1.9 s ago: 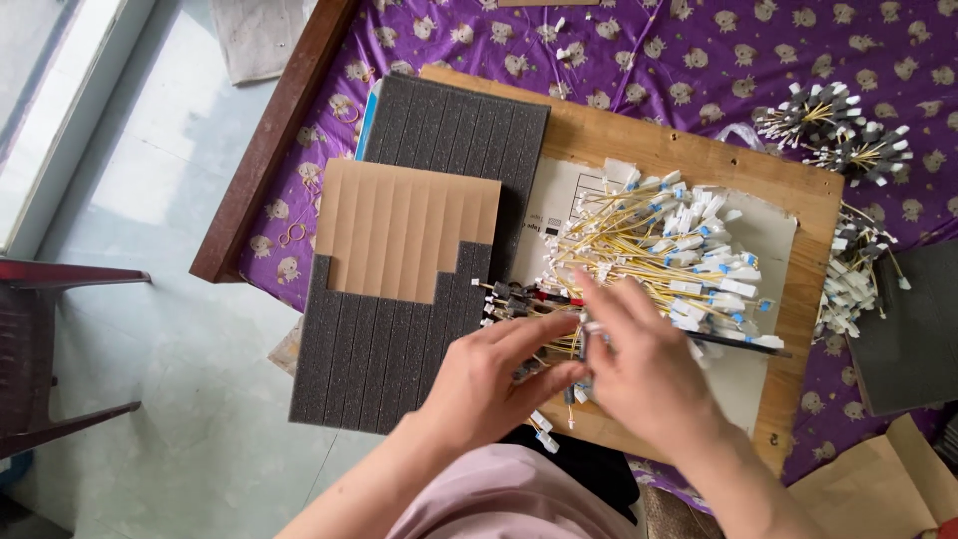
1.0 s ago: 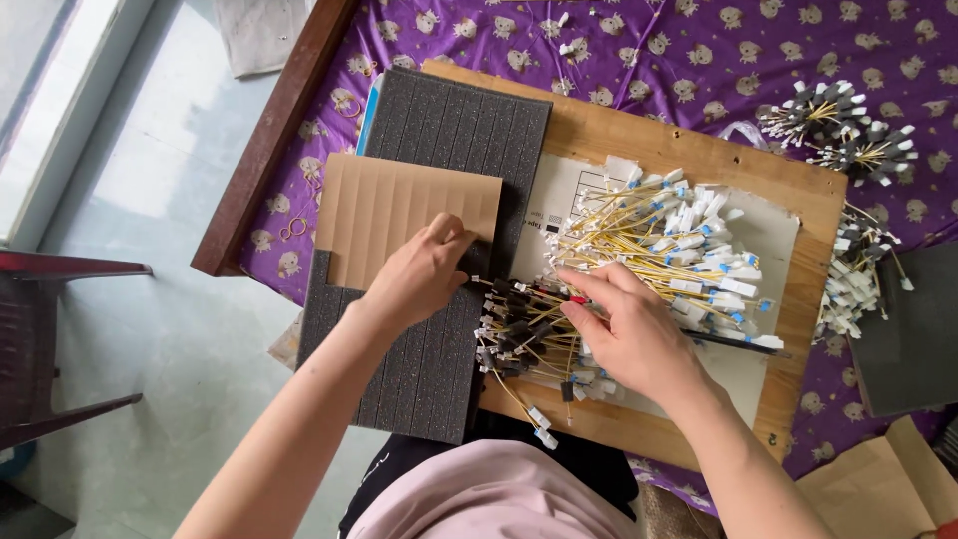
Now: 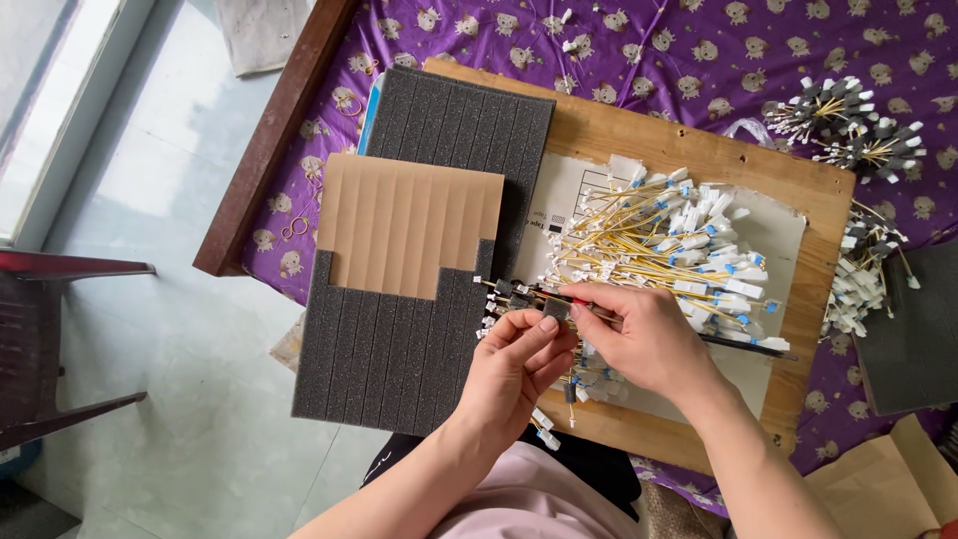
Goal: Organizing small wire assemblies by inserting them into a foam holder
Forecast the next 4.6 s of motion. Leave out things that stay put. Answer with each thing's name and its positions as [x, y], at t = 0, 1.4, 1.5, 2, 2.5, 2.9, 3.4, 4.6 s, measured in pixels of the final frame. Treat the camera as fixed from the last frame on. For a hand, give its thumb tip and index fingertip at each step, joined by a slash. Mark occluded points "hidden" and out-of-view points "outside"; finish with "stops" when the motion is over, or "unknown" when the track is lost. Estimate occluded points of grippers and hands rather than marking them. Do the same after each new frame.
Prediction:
small dark foam pad: [555, 310] [567, 338] [569, 343] hidden hidden hidden hidden hidden
small dark foam pad: [448, 284] [448, 284] [448, 284] [448, 284] [442, 285] [439, 286] [424, 285] [536, 321]
yellow wire with white connectors: [566, 298] [576, 335] [576, 339] [565, 326] hidden hidden hidden hidden
small bunch of yellow wires: hidden hidden hidden hidden [620, 208] [650, 208] [708, 210] [599, 305]
left hand: [553, 321]/[545, 325] [535, 320]/[542, 265] [569, 371]/[555, 271] [540, 345]/[555, 334] [437, 293]/[445, 263] [450, 305]/[431, 282] [441, 286]/[412, 282] [527, 328]/[522, 321]
right hand: [579, 315]/[560, 298] [589, 342]/[586, 349] [590, 340]/[586, 349] [655, 220]/[631, 202] [638, 209]/[622, 204] [655, 218]/[674, 241] [690, 244]/[676, 234] [585, 317]/[614, 349]

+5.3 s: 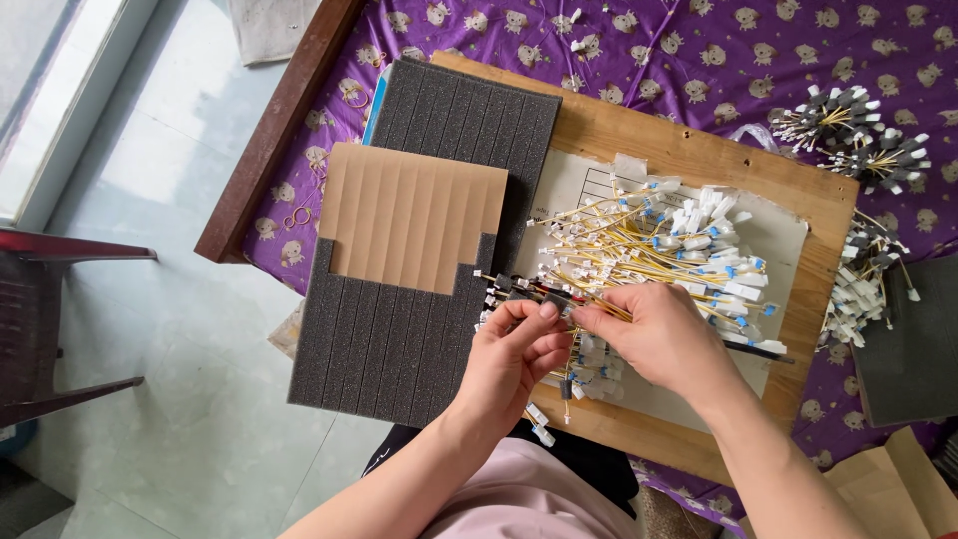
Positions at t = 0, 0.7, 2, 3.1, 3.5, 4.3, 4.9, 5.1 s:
small dark foam pad: [554, 305] [565, 296] [555, 329] hidden hidden hidden hidden hidden
small dark foam pad: [486, 249] [486, 249] [486, 249] [479, 249] [462, 254] [554, 306] [559, 302] [562, 295]
small bunch of yellow wires: [602, 302] [645, 302] [621, 316] [570, 294] [577, 295] [607, 287] [608, 290] [631, 283]
yellow wire with white connectors: hidden [581, 313] [574, 333] hidden hidden hidden hidden hidden
left hand: [551, 303]/[544, 315] [536, 282]/[563, 318] [547, 340]/[572, 300] [471, 270]/[471, 249] [467, 263]/[445, 253] [549, 315]/[539, 314] [556, 291]/[534, 301] [549, 304]/[569, 346]
right hand: [585, 314]/[613, 348] [593, 329]/[596, 344] [582, 336]/[608, 372] [558, 296]/[548, 292] [557, 300]/[553, 298] [575, 307]/[556, 290] [578, 320]/[561, 287] [580, 298]/[580, 301]

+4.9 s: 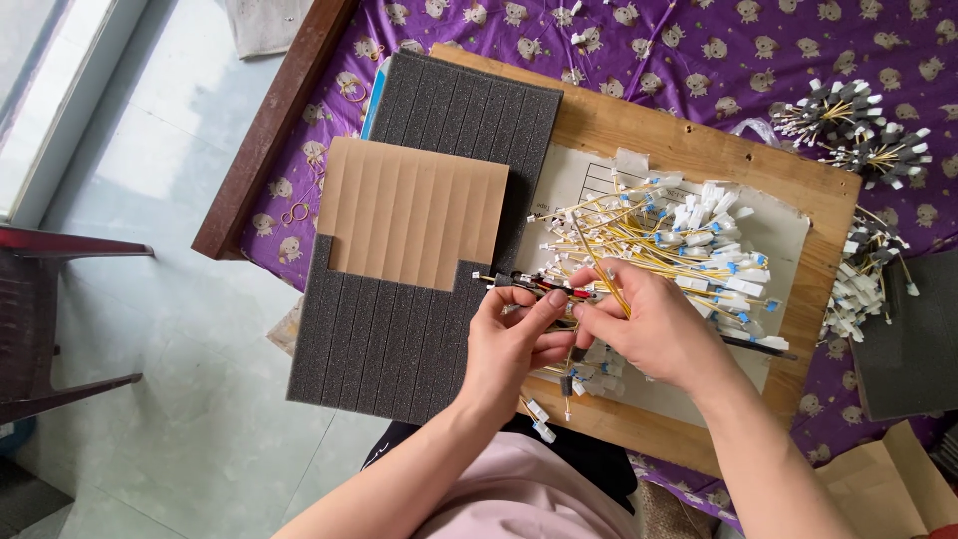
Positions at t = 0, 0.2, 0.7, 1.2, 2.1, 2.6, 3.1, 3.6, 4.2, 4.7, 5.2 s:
small dark foam pad: [563, 301] [567, 294] [568, 335] [567, 326] [588, 278] hidden hidden hidden hidden hidden hidden
small dark foam pad: [463, 275] [463, 275] [463, 275] [463, 275] [463, 275] [463, 275] [463, 275] hidden hidden [464, 279] [481, 291]
small bunch of yellow wires: [612, 289] [636, 283] [635, 306] [629, 307] [652, 291] [726, 277] [604, 314] [598, 287] [596, 292] [601, 298] [607, 295]
yellow wire with white connectors: [570, 299] [577, 297] [577, 322] [576, 325] [610, 314] [570, 325] hidden hidden hidden hidden hidden
left hand: [559, 290]/[537, 300] [553, 304]/[573, 346] [576, 352]/[582, 309] [565, 343]/[562, 267] [570, 337]/[579, 322] [551, 335]/[552, 335] [569, 328]/[566, 290] [520, 276]/[521, 267] [518, 288]/[526, 276] [462, 304]/[464, 271] [480, 299]/[461, 296]
right hand: [582, 320]/[565, 286] [584, 297]/[584, 300] [583, 339]/[584, 336] [581, 348]/[585, 347] [621, 288]/[585, 281] [678, 276]/[647, 308] [579, 320]/[553, 331] [565, 295]/[562, 285] [566, 300]/[567, 288] [576, 307]/[573, 293] [579, 306]/[571, 289]

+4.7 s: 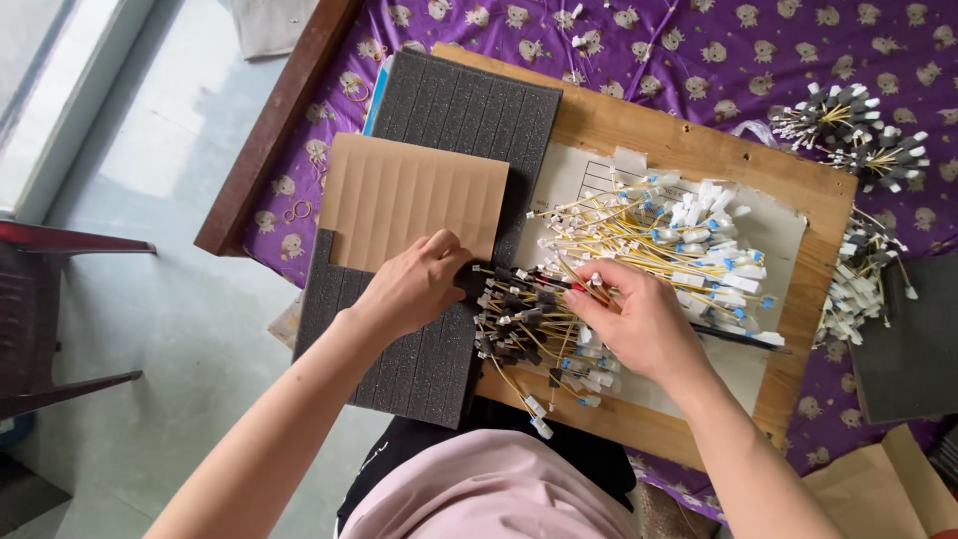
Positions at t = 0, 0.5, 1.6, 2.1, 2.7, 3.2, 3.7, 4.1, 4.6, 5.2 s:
small dark foam pad: [463, 273] [479, 282] [555, 297] [563, 291] [558, 307] [553, 323] hidden hidden hidden hidden
small bunch of yellow wires: [597, 290] [604, 287] [605, 285] [624, 288] [639, 310] [622, 304] [658, 288] [581, 295] [581, 292] [635, 302]
yellow wire with white connectors: [560, 284] [562, 283] [566, 286] [573, 293] [570, 309] [565, 323] [570, 333] hidden hidden hidden
left hand: [460, 298]/[462, 264] [478, 290]/[459, 287] [557, 307]/[545, 312] [550, 293]/[552, 329] [563, 324]/[556, 273] [552, 349]/[545, 251] [542, 344]/[552, 333] [468, 282]/[480, 258] [471, 297]/[448, 286] [485, 297]/[460, 283]
right hand: [573, 299]/[570, 285] [576, 298]/[569, 281] [578, 298]/[568, 282] [586, 292]/[582, 283] [584, 324]/[583, 316] [574, 323]/[580, 336] [620, 274]/[605, 275] [571, 294]/[554, 279] [570, 291]/[554, 277] [588, 293]/[576, 290]

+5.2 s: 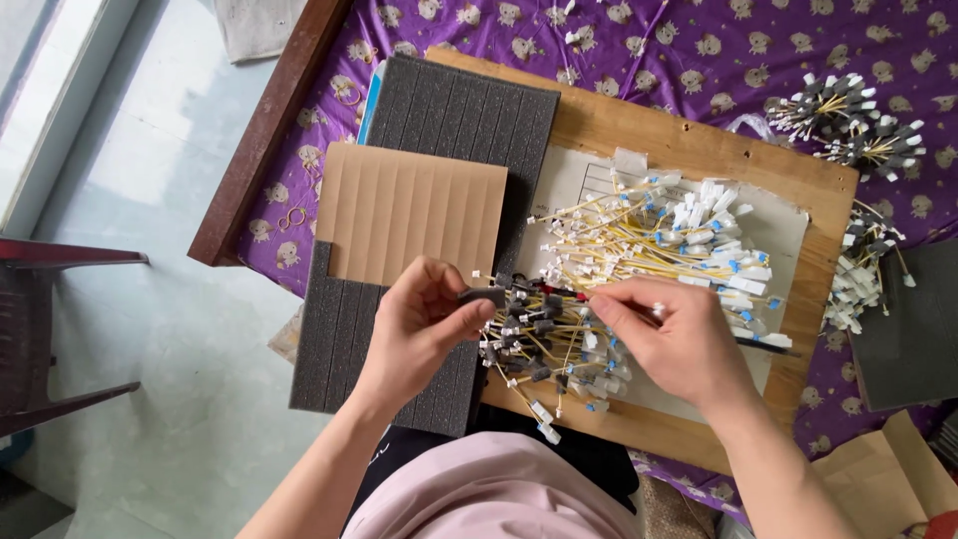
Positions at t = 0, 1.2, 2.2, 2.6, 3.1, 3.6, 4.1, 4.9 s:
small dark foam pad: [481, 296] [559, 299] [559, 326] [558, 342] hidden hidden hidden hidden
small dark foam pad: [322, 258] [322, 258] [322, 258] [322, 258] [322, 258] [322, 258] [326, 258] [506, 315]
small bunch of yellow wires: [644, 310] [601, 301] [631, 344] [641, 331] [631, 308] hidden hidden hidden
yellow wire with white connectors: [575, 295] [570, 295] [572, 329] [573, 340] [570, 339] hidden hidden hidden
left hand: [490, 308]/[464, 294] [559, 300]/[552, 310] [544, 318]/[559, 292] [562, 363]/[545, 263] [553, 345]/[557, 331] [520, 278]/[520, 278] [324, 277]/[329, 242] [491, 327]/[487, 289]
right hand: [595, 302]/[582, 299] [588, 308]/[568, 284] [583, 338]/[576, 339] [578, 340]/[583, 355] [602, 302]/[592, 277] [573, 297]/[555, 278] [579, 299]/[558, 279] [584, 311]/[572, 290]

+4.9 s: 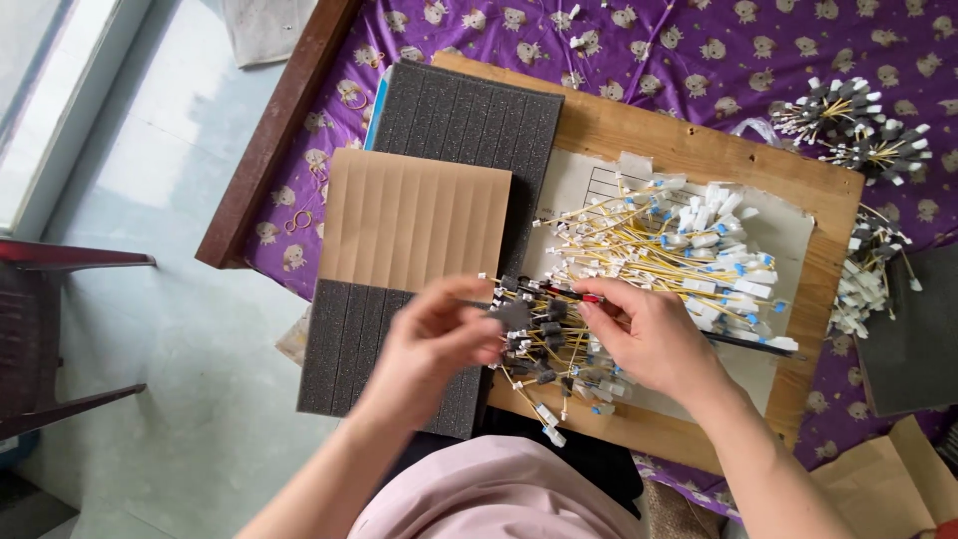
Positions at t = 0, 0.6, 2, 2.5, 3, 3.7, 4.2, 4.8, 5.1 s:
small dark foam pad: [510, 316] [563, 304] [584, 351] hidden hidden hidden hidden hidden hidden
yellow wire with white connectors: [567, 293] [572, 292] [589, 348] [574, 330] hidden hidden hidden hidden hidden
small bunch of yellow wires: hidden hidden hidden hidden hidden [615, 237] [635, 228] [776, 180] [643, 275]
left hand: [495, 328]/[490, 291] [557, 313]/[550, 317] [574, 376]/[571, 295] [543, 341]/[553, 319] [537, 333]/[543, 310] [518, 332]/[525, 315] [518, 326]/[524, 312] [496, 313]/[506, 302] [455, 331]/[466, 292]
right hand: [588, 312]/[575, 292] [590, 307]/[571, 294] [595, 345]/[606, 367] [666, 223]/[631, 194] [642, 210]/[622, 207] [601, 256]/[603, 247] [632, 231]/[619, 225] [737, 182]/[711, 196] [627, 281]/[609, 291]

